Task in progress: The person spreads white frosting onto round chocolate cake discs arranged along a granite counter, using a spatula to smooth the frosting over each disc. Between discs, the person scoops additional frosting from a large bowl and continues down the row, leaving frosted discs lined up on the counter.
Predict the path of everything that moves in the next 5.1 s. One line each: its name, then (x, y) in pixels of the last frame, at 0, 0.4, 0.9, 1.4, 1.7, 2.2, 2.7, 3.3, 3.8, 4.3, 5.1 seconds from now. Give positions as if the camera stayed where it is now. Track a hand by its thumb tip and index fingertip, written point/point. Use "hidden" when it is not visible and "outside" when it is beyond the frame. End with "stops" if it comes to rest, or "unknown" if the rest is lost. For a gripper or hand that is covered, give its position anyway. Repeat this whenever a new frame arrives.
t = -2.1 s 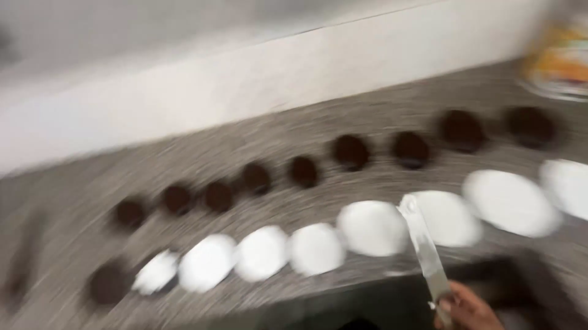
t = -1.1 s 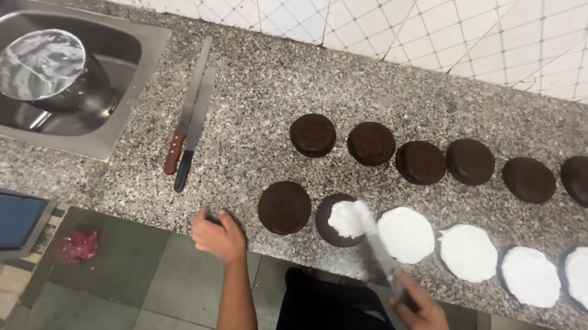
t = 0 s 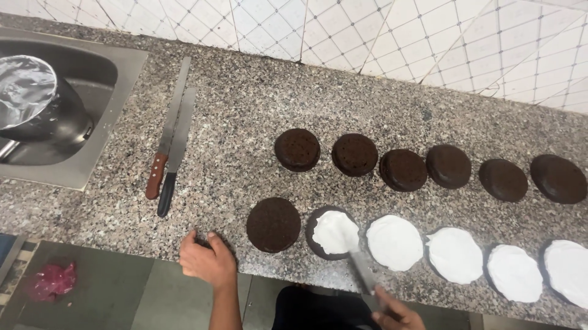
long metal frosting spatula with black handle: (365, 275) (368, 279) (370, 266) (362, 265) (357, 264) (364, 263) (364, 259) (375, 257) (368, 272) (364, 283) (367, 287)
right hand: (377, 313)/(377, 289) (388, 309)/(382, 286) (376, 302)/(376, 277) (369, 294)/(366, 266) (370, 297)/(370, 269) (374, 298)/(371, 267) (379, 292)/(375, 262) (389, 295)/(386, 266) (387, 314)/(386, 284) (382, 323)/(377, 292) (376, 326)/(375, 298)

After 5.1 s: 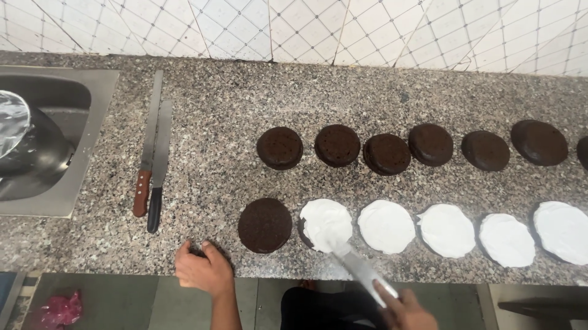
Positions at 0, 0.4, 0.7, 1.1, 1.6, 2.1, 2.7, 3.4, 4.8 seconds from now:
long metal frosting spatula with black handle: (367, 274) (369, 261) (364, 257) (367, 253) (364, 266) (360, 252) (351, 254) (350, 255) (372, 258)
right hand: (379, 311)/(375, 284) (386, 301)/(378, 275) (376, 300)/(373, 276) (383, 294)/(378, 267) (387, 294)/(376, 272) (371, 292)/(368, 265) (369, 288)/(361, 260) (375, 284)/(363, 257) (406, 291)/(389, 267)

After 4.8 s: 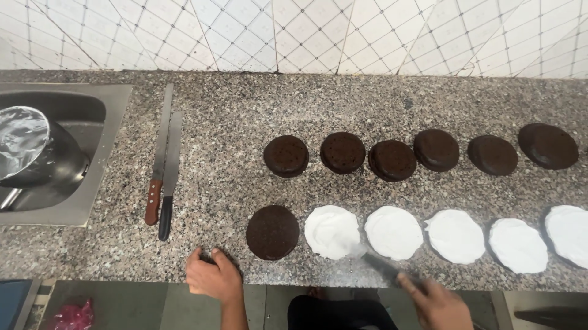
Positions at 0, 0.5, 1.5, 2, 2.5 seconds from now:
long metal frosting spatula with black handle: (380, 265) (365, 268) (360, 265) (364, 268) (379, 262)
right hand: (416, 299)/(398, 274) (381, 303)/(374, 276) (379, 301)/(377, 272) (383, 305)/(381, 276) (395, 304)/(388, 278)

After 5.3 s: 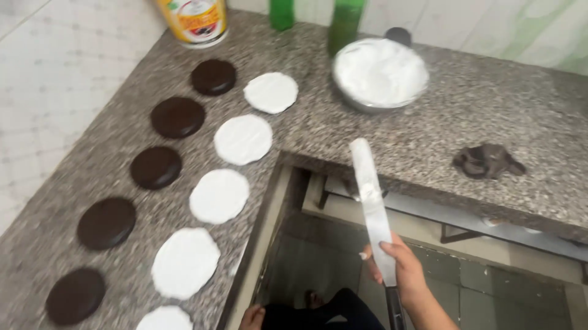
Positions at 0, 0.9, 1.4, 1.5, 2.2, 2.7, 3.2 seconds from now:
long metal frosting spatula with black handle: (379, 231) (428, 94) (433, 107) (423, 119) (404, 145) (466, 71) (448, 58)
right hand: (384, 246)/(368, 240) (423, 101)/(419, 101) (433, 110)/(426, 115) (424, 122)/(418, 130) (422, 170)/(413, 153) (477, 78)/(462, 72) (439, 66)/(434, 70)

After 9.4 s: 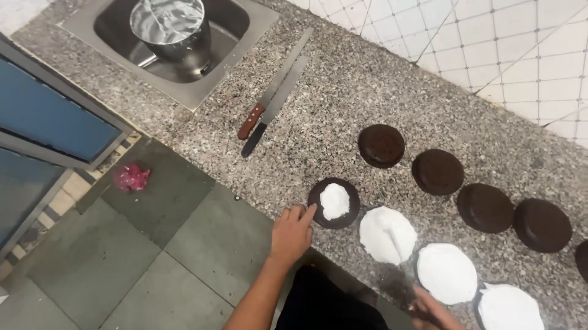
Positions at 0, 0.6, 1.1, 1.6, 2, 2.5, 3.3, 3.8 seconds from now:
long metal frosting spatula with black handle: (407, 275) (377, 254) (375, 252) (374, 260) (365, 258) (376, 244) (360, 237) (366, 231)
left hand: (309, 228)/(314, 206) (288, 192)/(287, 182) stops
right hand: (418, 319)/(416, 295) (383, 291)/(387, 263) (381, 286)/(382, 260) (383, 290)/(381, 264) (375, 293)/(377, 267) (378, 282)/(379, 256) (367, 268)/(370, 243) (374, 261)/(373, 235)

